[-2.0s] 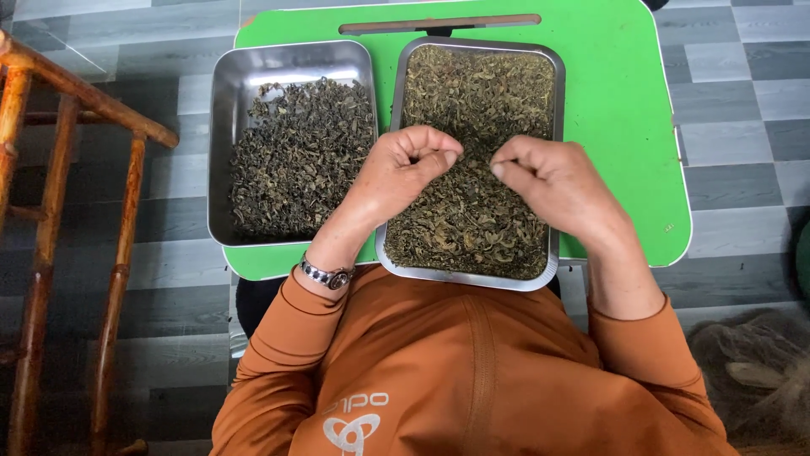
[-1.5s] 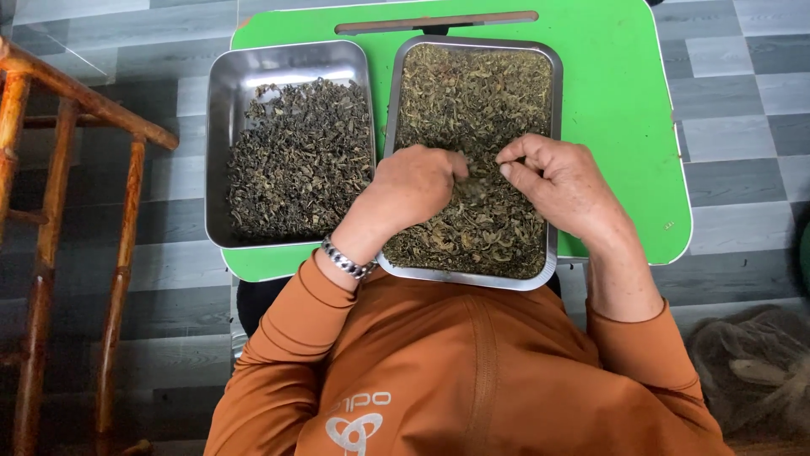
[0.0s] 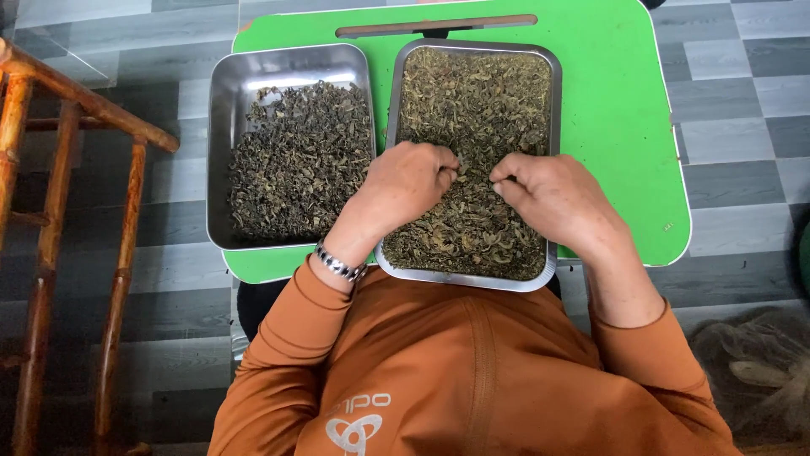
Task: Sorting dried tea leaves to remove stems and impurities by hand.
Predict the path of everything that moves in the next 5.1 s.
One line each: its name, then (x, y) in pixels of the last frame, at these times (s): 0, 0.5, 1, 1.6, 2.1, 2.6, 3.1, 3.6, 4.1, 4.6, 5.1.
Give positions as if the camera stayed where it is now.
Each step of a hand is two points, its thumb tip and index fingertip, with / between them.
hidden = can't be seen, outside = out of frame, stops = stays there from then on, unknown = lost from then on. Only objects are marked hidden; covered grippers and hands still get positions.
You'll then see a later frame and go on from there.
left hand: (449, 174)/(461, 178) (453, 177)/(463, 184) (422, 191)/(430, 196) (444, 196)/(449, 197) (435, 202)/(442, 205) (438, 176)/(449, 181) (422, 183)/(436, 182) (438, 230)/(447, 219) (440, 228)/(446, 217) (436, 214)/(449, 217) (441, 211)/(449, 216)
right hand: (504, 178)/(496, 183) (485, 183)/(473, 185) (503, 196)/(493, 200) (481, 176)/(468, 184) (472, 175)/(462, 187) (492, 163)/(479, 169) (487, 178)/(483, 187) (493, 173)/(485, 179) (489, 179)/(485, 170) (535, 154)/(513, 152) (536, 150)/(523, 165)

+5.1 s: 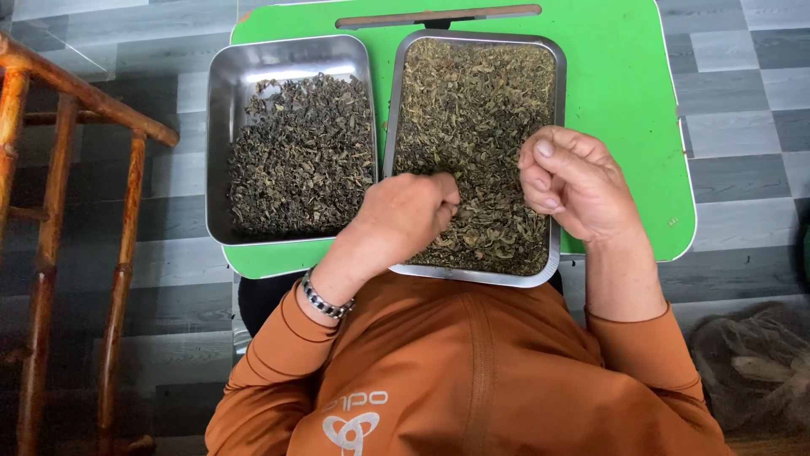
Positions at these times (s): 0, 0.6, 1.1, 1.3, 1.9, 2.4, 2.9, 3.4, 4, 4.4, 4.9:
left hand: (442, 206)/(451, 211) (446, 178)/(456, 187) (431, 165)/(449, 173) (427, 165)/(446, 167) (432, 150)/(442, 159) (415, 182)/(423, 181) (405, 200)/(411, 197) (384, 247)/(383, 232) (381, 211)/(377, 169) (378, 213)/(378, 168) (375, 215)/(374, 175)
right hand: (540, 144)/(527, 160) (509, 174)/(496, 183) (515, 167)/(504, 167) (517, 164)/(511, 162) (455, 207)/(441, 205) (469, 183)/(459, 193) (482, 178)/(478, 197) (508, 180)/(502, 181) (528, 157)/(521, 157) (521, 160)/(515, 161) (517, 164)/(512, 164)

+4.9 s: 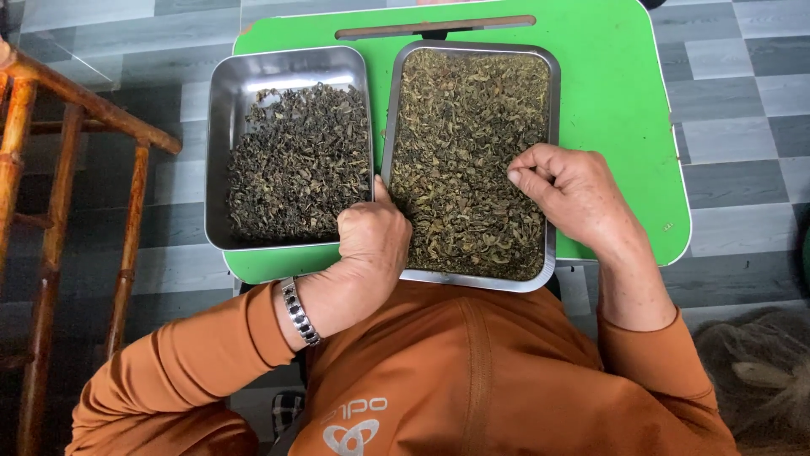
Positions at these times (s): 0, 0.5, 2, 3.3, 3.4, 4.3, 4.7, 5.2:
left hand: (376, 223)/(375, 184) (410, 228)/(402, 187) (462, 191)/(473, 189) (410, 139)/(421, 128) (411, 142)/(426, 129) (431, 188)/(435, 199) (415, 167)/(416, 170) (449, 186)/(453, 181)
right hand: (514, 173)/(510, 173) (527, 156)/(519, 151) (509, 176)/(501, 168) (479, 163)/(465, 173) (489, 162)/(476, 164) (522, 134)/(514, 158) (525, 165)/(521, 159) (487, 179)/(465, 167)

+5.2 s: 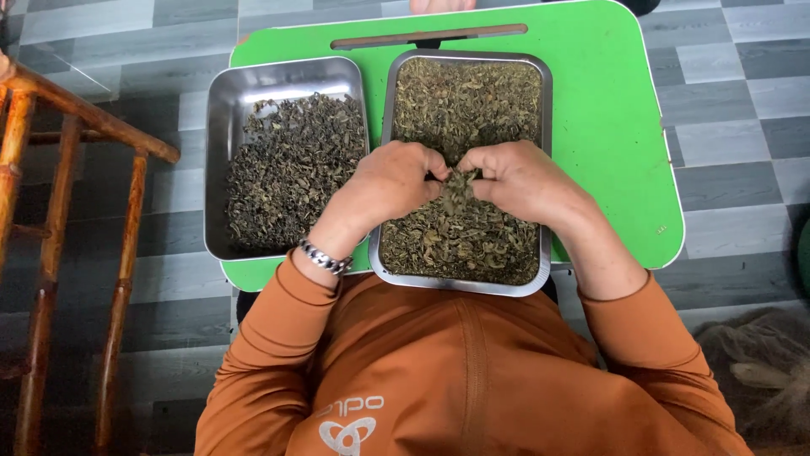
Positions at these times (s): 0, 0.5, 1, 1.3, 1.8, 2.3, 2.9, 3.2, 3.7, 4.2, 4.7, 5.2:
left hand: (442, 191)/(446, 187) (421, 204)/(435, 206) (414, 163)/(425, 165) (437, 178)/(453, 182) (416, 168)/(424, 165) (423, 191)/(431, 192) (427, 196)/(427, 201) (427, 181)/(427, 199) (436, 197)/(440, 195) (437, 197)/(435, 199) (438, 171)/(446, 174) (385, 151)/(385, 147)
right hand: (479, 185)/(457, 173) (496, 195)/(484, 193) (474, 174)/(462, 176) (487, 175)/(475, 186) (460, 187)/(449, 188) (456, 185)/(449, 187) (479, 160)/(470, 174) (481, 155)/(473, 171) (484, 150)/(480, 173) (505, 145)/(498, 155) (506, 152)/(492, 154) (463, 193)/(457, 203)

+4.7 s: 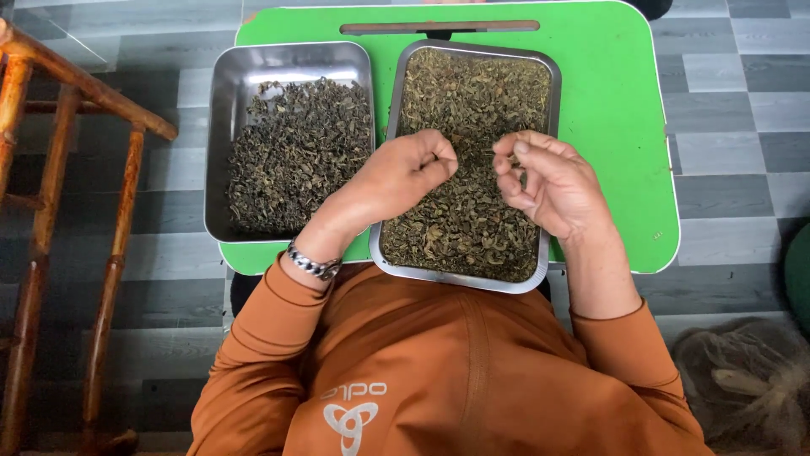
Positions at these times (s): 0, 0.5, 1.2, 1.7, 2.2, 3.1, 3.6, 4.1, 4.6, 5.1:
small bunch of dark tea leaf bits: hidden (387, 161) (396, 173) (402, 173) (406, 174) hidden hidden hidden hidden hidden
left hand: (447, 162)/(454, 166) (394, 139)/(395, 135) (412, 151)/(432, 140) (418, 142)/(439, 144) (428, 139)/(445, 144) (452, 193)/(456, 195) (456, 165)/(457, 178) (438, 146)/(455, 142) (418, 129)/(437, 119) (410, 125)/(426, 111)
right hand: (516, 148)/(502, 149) (470, 187)/(463, 196) (468, 171)/(462, 184) (488, 155)/(474, 175) (497, 145)/(472, 167) (521, 154)/(500, 158) (505, 174)/(505, 175) (499, 176)/(490, 176) (532, 162)/(541, 140) (527, 134)/(535, 125)

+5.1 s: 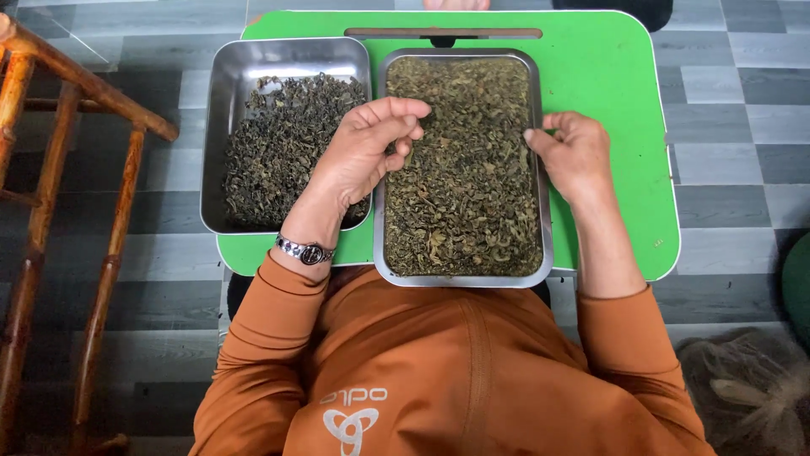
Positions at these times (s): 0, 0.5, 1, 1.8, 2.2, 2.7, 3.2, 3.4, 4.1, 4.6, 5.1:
left hand: (411, 122)/(427, 110) (446, 140)/(456, 137) (457, 168)/(468, 168) (478, 199)/(488, 192) (469, 193)/(475, 194) (447, 171)/(451, 171) (430, 164)/(439, 165) (422, 173)/(432, 178) (410, 210)/(408, 219) (413, 182)/(424, 188) (421, 184)/(432, 173)
right hand: (527, 136)/(534, 128) (521, 149)/(524, 139) (488, 182)/(478, 184) (498, 169)/(496, 168) (501, 168)/(499, 167) (488, 189)/(476, 187) (478, 184)/(475, 201) (481, 181)/(475, 191) (479, 177)/(473, 185) (499, 170)/(492, 163) (449, 209)/(437, 214)

